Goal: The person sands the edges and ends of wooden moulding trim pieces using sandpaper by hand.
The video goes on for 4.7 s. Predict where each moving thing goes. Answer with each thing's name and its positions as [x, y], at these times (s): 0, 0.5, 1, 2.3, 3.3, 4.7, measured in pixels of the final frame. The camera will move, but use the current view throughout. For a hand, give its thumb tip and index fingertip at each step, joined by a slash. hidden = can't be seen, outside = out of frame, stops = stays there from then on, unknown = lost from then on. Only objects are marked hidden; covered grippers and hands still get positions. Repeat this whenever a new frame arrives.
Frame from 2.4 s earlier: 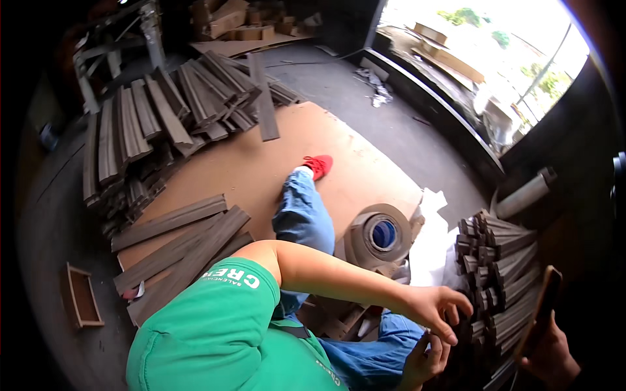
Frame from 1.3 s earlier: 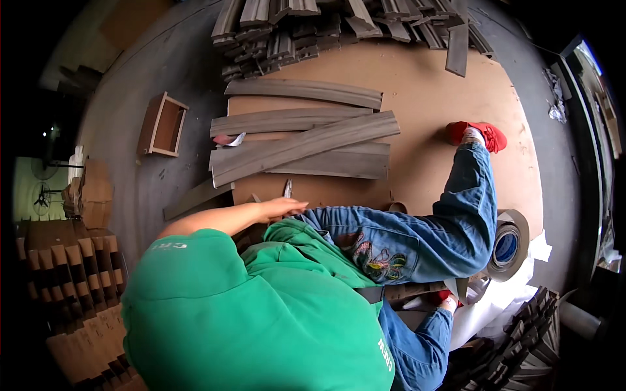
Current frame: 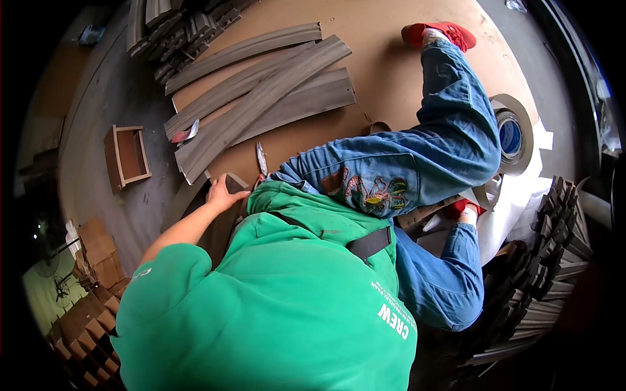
folded reddish-brown sandpaper: [236, 184] [256, 213] hidden [475, 227] [415, 178] [448, 173]
left hand: [246, 193]/[225, 171] [250, 220]/[246, 210] [249, 211]/[246, 206] [446, 232]/[453, 223] [395, 178]/[402, 157] [451, 188]/[444, 182]
right hand: [468, 191]/[462, 200] [469, 201]/[463, 211] [456, 222]/[448, 231] [523, 224]/[506, 206] [419, 241]/[448, 216] [454, 218]/[464, 205]

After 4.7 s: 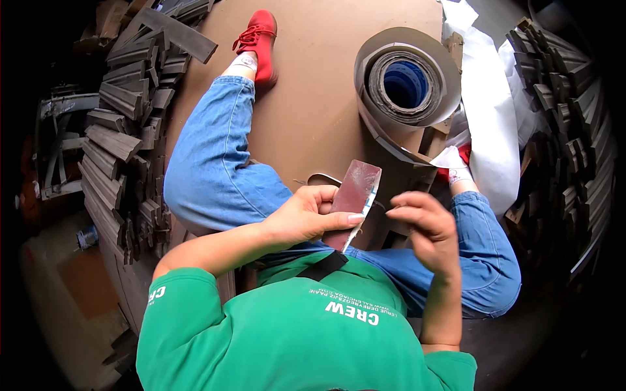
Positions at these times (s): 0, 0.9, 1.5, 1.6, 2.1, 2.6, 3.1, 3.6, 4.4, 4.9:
folded reddish-brown sandpaper: [352, 203] [382, 225] [373, 219] [381, 221] [395, 266] [375, 236] [408, 221] [432, 199] [472, 169] [502, 157]
grey wooden moulding trim piece: [229, 228] [229, 228] [229, 228] [229, 228] [229, 228] [229, 228] [229, 228] [229, 228] [233, 222] [228, 209]
left hand: [362, 218]/[362, 210] [379, 248]/[380, 235] [380, 239]/[379, 228] [383, 241]/[382, 230] [387, 283]/[397, 265] [379, 253]/[382, 244] [375, 238]/[391, 214] [365, 296]/[385, 280] [254, 216]/[224, 205] [241, 214]/[212, 199]
right hand: [410, 222]/[403, 209] [392, 232]/[399, 200] [403, 231]/[407, 200] [410, 228]/[413, 211] [398, 254]/[400, 210] [424, 218]/[426, 195] [437, 210]/[394, 186] [446, 185]/[429, 170] [473, 174]/[470, 169] [505, 166]/[496, 154]

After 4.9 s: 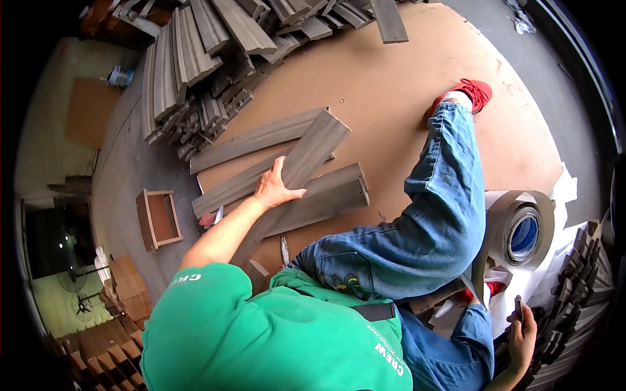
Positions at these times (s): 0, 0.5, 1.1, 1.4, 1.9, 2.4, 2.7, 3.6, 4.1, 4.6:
folded reddish-brown sandpaper: [517, 309] [511, 335] [453, 313] [459, 325] [459, 319] [462, 319] [466, 319] [459, 317] [456, 316] [461, 319]
grey wooden moulding trim piece: [289, 181] [362, 220] [404, 277] [435, 302] [429, 294] [425, 295] [425, 297] [416, 294] [413, 294] [420, 298]
left hand: [298, 195]/[279, 159] [309, 284]/[341, 211] [384, 310]/[428, 241] [438, 312]/[490, 274] [433, 306]/[476, 273] [431, 312]/[472, 275] [428, 320]/[463, 280] [436, 309]/[459, 278] [431, 313]/[457, 277] [436, 314]/[460, 280]
right hand: [515, 315]/[516, 304] [509, 341]/[519, 322] [452, 316]/[453, 305] [463, 325]/[465, 311] [466, 318]/[462, 302] [471, 316]/[462, 305] [476, 315]/[468, 303] [468, 308]/[464, 299] [463, 306]/[461, 299] [466, 311]/[465, 303]

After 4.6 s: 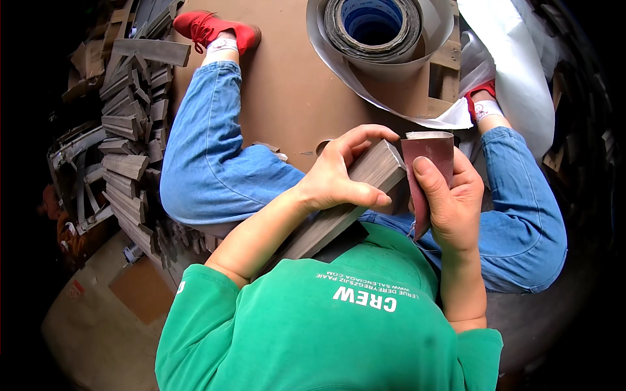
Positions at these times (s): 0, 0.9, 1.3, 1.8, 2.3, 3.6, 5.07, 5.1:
folded reddish-brown sandpaper: [426, 180] [434, 205] [418, 208] [417, 215] [437, 192] [428, 174] [421, 165] [421, 165]
left hand: [384, 201]/[393, 135] [383, 208]/[395, 144] [380, 208]/[392, 143] [374, 205]/[386, 138] [375, 204]/[388, 136] [383, 211]/[396, 142] [377, 212]/[390, 138] [378, 212]/[391, 138]
right hand: [418, 164]/[413, 156] [427, 188]/[427, 181] [415, 192]/[413, 188] [416, 198]/[414, 194] [432, 179]/[436, 154] [412, 179]/[417, 172] [408, 180]/[414, 166] [409, 180]/[413, 165]

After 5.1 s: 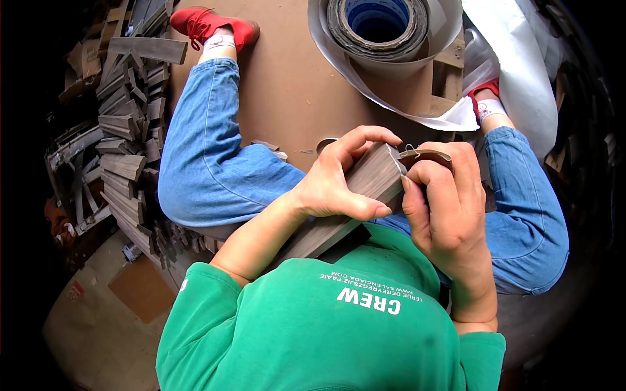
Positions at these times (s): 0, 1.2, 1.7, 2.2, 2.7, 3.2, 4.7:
folded reddish-brown sandpaper: [426, 168] [428, 197] [429, 209] [419, 208] [422, 211] [451, 196] [431, 208]
left hand: [381, 214]/[394, 138] [360, 208]/[390, 136] [378, 213]/[391, 136] [380, 217]/[392, 141] [378, 216]/[391, 141] [376, 214]/[389, 138] [375, 204]/[374, 133]
right hand: [414, 183]/[419, 169] [420, 180]/[419, 149] [423, 174]/[410, 160] [410, 177]/[405, 161] [413, 181]/[407, 164] [446, 176]/[440, 150] [409, 191]/[417, 188]

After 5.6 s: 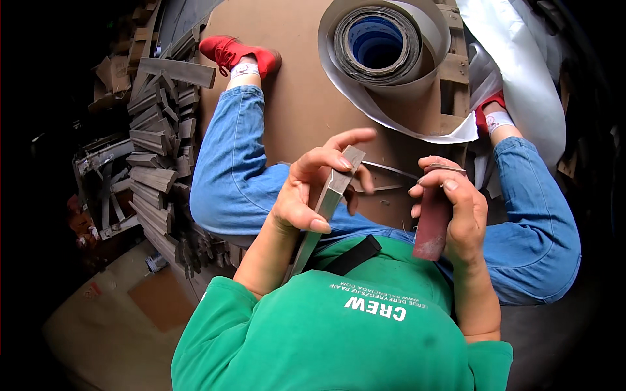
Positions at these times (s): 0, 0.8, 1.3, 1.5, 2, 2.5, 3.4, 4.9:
folded reddish-brown sandpaper: [434, 213] [399, 212] [408, 211] [407, 213] [365, 247] [332, 208] [205, 278] [455, 230]
grey wooden moulding trim piece: [324, 212] [339, 221] [297, 203] [298, 204] [265, 200] [291, 184] [144, 271] [351, 234]
left hand: [320, 234]/[347, 160] [338, 260]/[337, 205] [293, 181]/[311, 176] [291, 178]/[310, 174] [268, 122]/[274, 104] [235, 54]/[233, 37] [144, 320]/[118, 279] [374, 260]/[382, 214]
right hand: [447, 182]/[424, 184] [396, 171]/[383, 177] [413, 178]/[400, 172] [408, 176]/[394, 176] [333, 227]/[334, 217] [278, 182]/[296, 181] [150, 257]/[173, 241] [452, 205]/[444, 190]

